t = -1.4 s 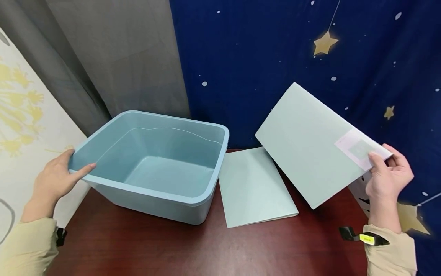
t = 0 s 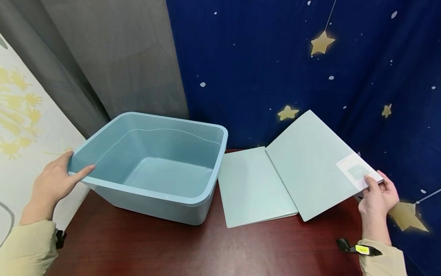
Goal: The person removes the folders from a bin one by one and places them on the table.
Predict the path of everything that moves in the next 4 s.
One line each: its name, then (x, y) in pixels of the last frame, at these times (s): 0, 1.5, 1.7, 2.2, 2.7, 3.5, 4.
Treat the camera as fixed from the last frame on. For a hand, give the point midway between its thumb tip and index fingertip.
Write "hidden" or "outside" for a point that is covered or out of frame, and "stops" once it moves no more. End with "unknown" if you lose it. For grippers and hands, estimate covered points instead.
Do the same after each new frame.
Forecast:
pale green folder: (319, 165) (317, 178) (317, 178) (317, 180) (321, 181) (314, 183) (314, 183)
right hand: (367, 172) (363, 190) (362, 191) (360, 193) (365, 193) (352, 179) (341, 175)

